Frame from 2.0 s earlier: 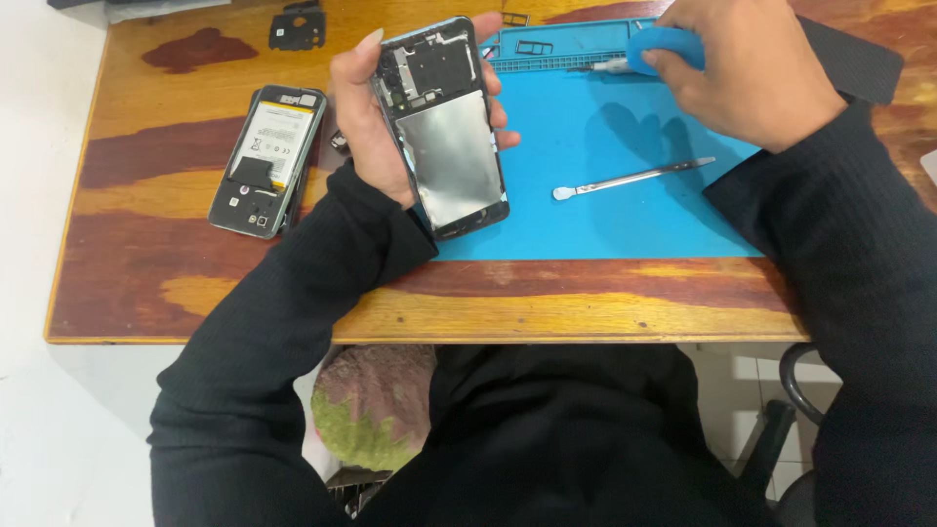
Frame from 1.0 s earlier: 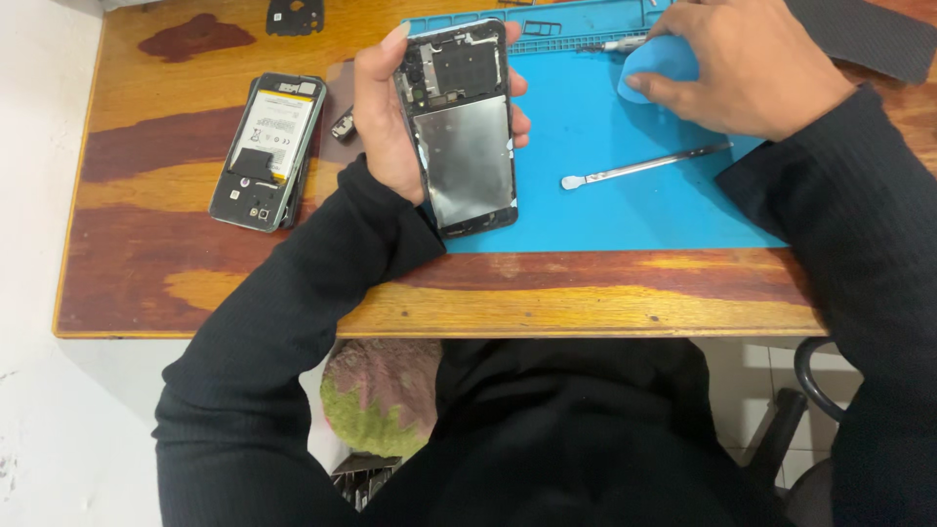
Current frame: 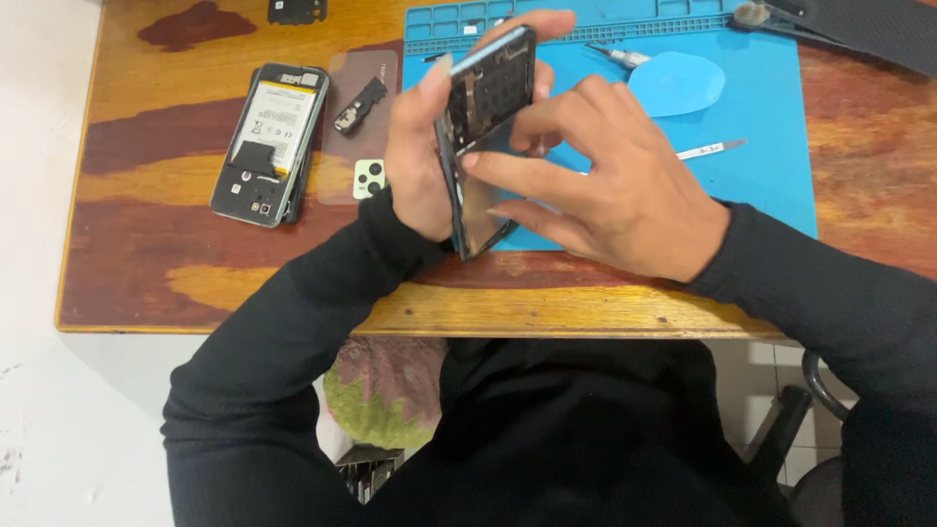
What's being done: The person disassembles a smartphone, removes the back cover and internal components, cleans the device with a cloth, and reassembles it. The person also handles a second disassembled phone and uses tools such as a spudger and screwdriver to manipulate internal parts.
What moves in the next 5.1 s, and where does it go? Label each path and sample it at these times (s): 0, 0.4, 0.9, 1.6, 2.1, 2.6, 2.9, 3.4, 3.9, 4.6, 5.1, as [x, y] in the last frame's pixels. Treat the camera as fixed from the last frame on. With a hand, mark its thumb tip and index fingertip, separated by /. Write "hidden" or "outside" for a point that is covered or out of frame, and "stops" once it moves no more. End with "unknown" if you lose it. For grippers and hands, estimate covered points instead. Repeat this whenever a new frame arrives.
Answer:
phone frame with cracked screen: [486, 142] [492, 147] [488, 153] [478, 158] [475, 153] [471, 143] [428, 118] [279, 43] [272, 29] [381, 82] [395, 85]
left hand: [425, 72]/[541, 43] [442, 93]/[546, 43] [405, 159]/[539, 53] [365, 144]/[528, 62] [356, 110]/[518, 54] [363, 68]/[477, 60] [328, 6]/[425, 27] outside outside outside outside
right hand: [517, 213]/[481, 168] [509, 213]/[473, 178] [500, 261]/[564, 94] [497, 280]/[542, 105] [493, 285]/[533, 94] [496, 275]/[536, 81] [596, 111]/[604, 67] [660, 91]/[677, 60] [794, 56]/outside [755, 26]/outside [626, 132]/[627, 64]

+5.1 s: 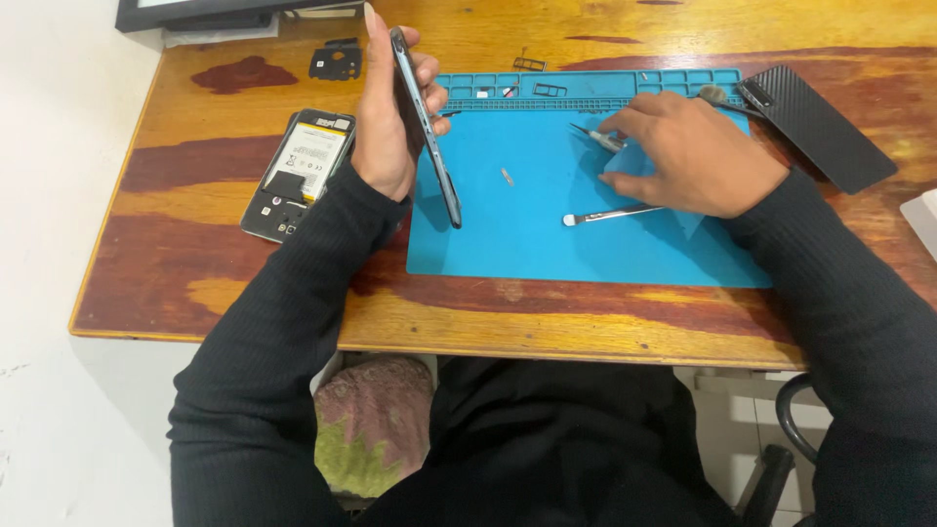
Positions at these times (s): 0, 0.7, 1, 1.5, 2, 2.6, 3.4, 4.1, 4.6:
phone frame with cracked screen: [426, 129] [516, 127] [528, 152] [424, 112] [447, 119] [454, 124] [460, 128] [483, 120] [487, 129]
silver precision screwdriver: [608, 141] [608, 141] [608, 141] [615, 146] hidden hidden [650, 138] [656, 135] [666, 137]
left hand: [359, 24]/[422, 33] [381, 89]/[510, 51] [507, 136]/[531, 71] [383, 46]/[451, 64] [423, 48]/[466, 75] [439, 60]/[477, 101] [442, 69]/[479, 98] [498, 86]/[478, 76] [500, 87]/[487, 81]
right hand: [612, 180]/[612, 127] [560, 160]/[546, 180] [549, 169]/[529, 193] [610, 135]/[619, 119] [613, 90]/[620, 82] [732, 104]/[738, 85] [641, 144]/[650, 128] stops

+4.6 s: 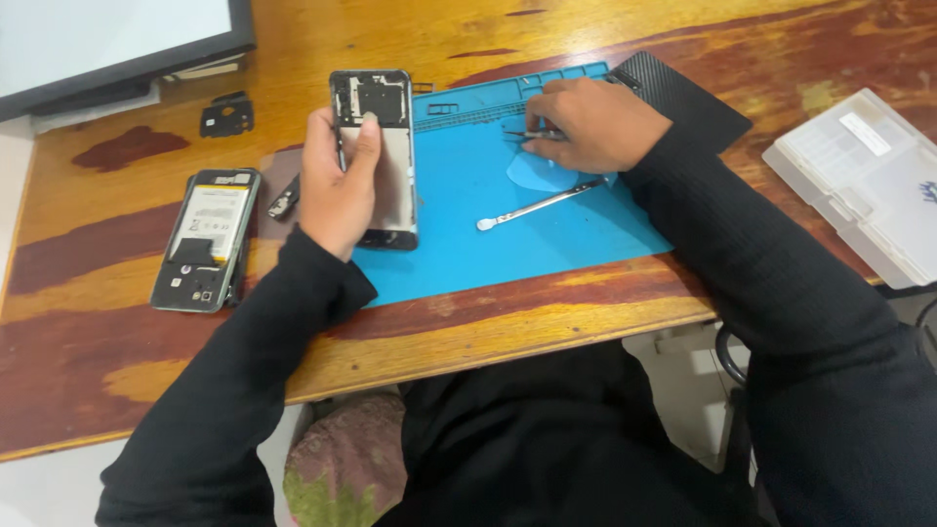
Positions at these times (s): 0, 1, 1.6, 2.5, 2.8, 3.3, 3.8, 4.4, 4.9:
phone frame with cracked screen: [376, 158] [378, 196] [383, 193] [370, 202] [369, 195] [292, 121] [346, 153] [380, 184] [380, 161]
silver precision screwdriver: [542, 135] [592, 111] stops
metal spudger: [540, 203] [540, 203] [540, 203] [540, 203] [540, 203] [540, 203] [511, 216] [522, 186] [540, 96]
phone back cover, carbon-patterned with grey inside: [682, 102] [672, 86] [636, 48] [679, 62] [676, 77] [686, 77] stops
left hand: [377, 118]/[366, 113] [419, 193]/[362, 138] [413, 194]/[357, 160] [393, 223]/[329, 188] [384, 197]/[355, 175] [280, 77]/[306, 86] [268, 94]/[351, 102] [309, 118]/[397, 132] [320, 108]/[388, 100]
right hand: [528, 149]/[535, 127] [661, 126]/[696, 75] outside/[627, 33] [664, 3]/[684, 7] [653, 38]/[684, 27] [443, 252]/[415, 197] [525, 218]/[513, 191] [519, 204]/[520, 182] [521, 86]/[525, 85]

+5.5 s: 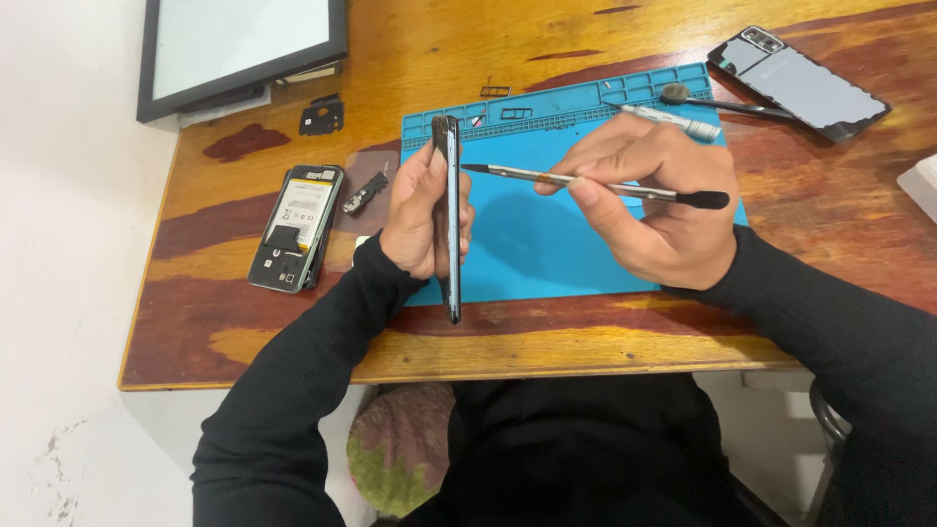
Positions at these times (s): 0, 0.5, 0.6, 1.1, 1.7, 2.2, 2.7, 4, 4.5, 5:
phone frame with cracked screen: [448, 218] [449, 219] [450, 219] [427, 222] [399, 215] [434, 175] [456, 133] [445, 175] [466, 211] [465, 192]
metal spudger: [594, 183] [583, 190] [583, 191] [669, 114] [526, 204] [568, 159] [578, 150] [550, 204] stops
left hand: [435, 159]/[458, 157] [439, 159]/[461, 155] [439, 158]/[461, 154] [396, 139]/[442, 163] [343, 137]/[411, 168] [392, 116]/[420, 107] [447, 149]/[425, 110] [449, 241]/[456, 103] [416, 218]/[493, 180] [474, 195]/[472, 138]
right hand: [576, 183]/[598, 182] [562, 190]/[579, 184] [559, 194]/[576, 183] [639, 107]/[639, 121] [533, 233]/[532, 204] [581, 160]/[581, 149] [578, 146]/[585, 123] [484, 230]/[476, 169] [474, 255]/[453, 183] [484, 259]/[472, 177]

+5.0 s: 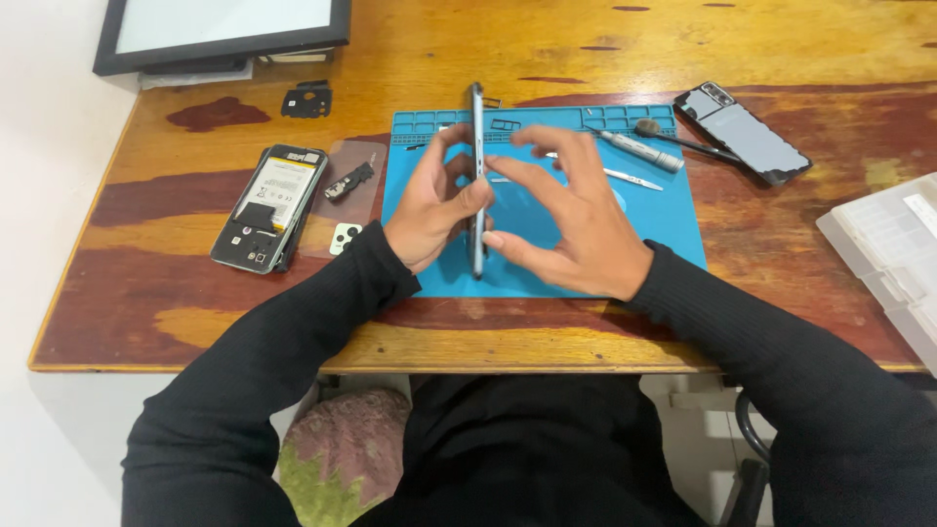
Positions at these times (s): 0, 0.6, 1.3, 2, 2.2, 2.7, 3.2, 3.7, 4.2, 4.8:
phone frame with cracked screen: [477, 180] [472, 150] [485, 176] [499, 149] [502, 143] [501, 140] [455, 171] [444, 168] [445, 176] [459, 203]
left hand: [485, 185]/[481, 134] [485, 157]/[438, 99] [500, 193]/[459, 141] [504, 204]/[468, 113] [509, 200]/[474, 105] [519, 216]/[495, 129] [467, 176]/[451, 115] [441, 166]/[466, 114] [392, 126]/[459, 105] [463, 146]/[470, 159]
right hand: [493, 244]/[494, 163] [529, 163]/[522, 182] [514, 193]/[495, 196] [545, 142]/[489, 185] [554, 139]/[499, 178] [549, 146]/[529, 196] [589, 243]/[591, 206] [785, 190]/[791, 188] [752, 173]/[768, 179] [525, 179]/[526, 172]

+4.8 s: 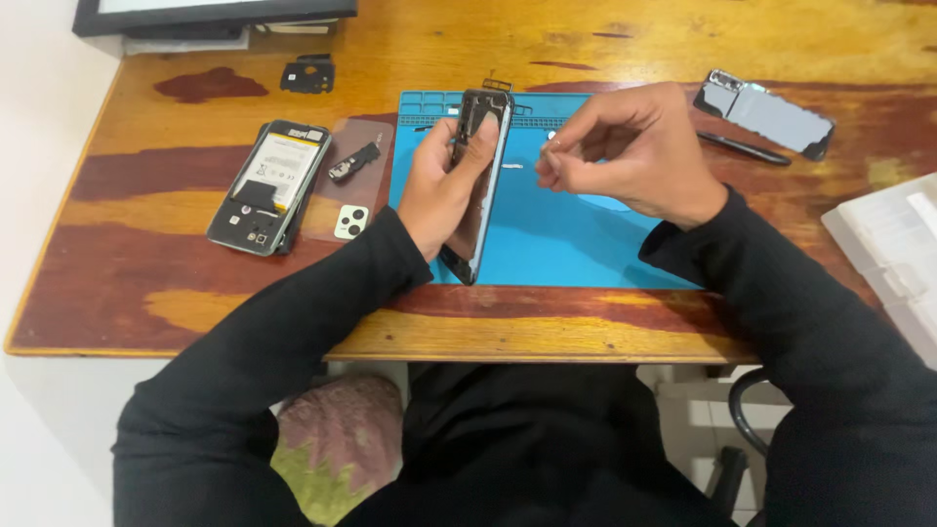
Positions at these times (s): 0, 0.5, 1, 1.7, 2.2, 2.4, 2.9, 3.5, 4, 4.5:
phone frame with cracked screen: [477, 187] [485, 202] [486, 200] [488, 202] [488, 202] [489, 202] [489, 182] [469, 151] [487, 180] [496, 185]
small thin metal blade: [550, 164] [528, 152] [534, 143] [536, 144] [536, 146] [539, 149] hidden hidden hidden [553, 224]
left hand: [487, 128]/[490, 143] [499, 142]/[501, 164] [500, 141]/[499, 170] [504, 141]/[504, 168] [502, 141]/[503, 173] [503, 142]/[509, 162] [515, 160]/[485, 123] [514, 161]/[467, 129] [518, 221]/[518, 233] [521, 228]/[519, 239]
right hand: [554, 165]/[554, 158] [541, 156]/[532, 143] [546, 147]/[535, 134] [548, 150]/[537, 134] [546, 152]/[538, 135] [545, 157]/[545, 143] [553, 154]/[564, 176] [614, 131]/[618, 151] [581, 206]/[571, 194] [557, 221]/[562, 235]

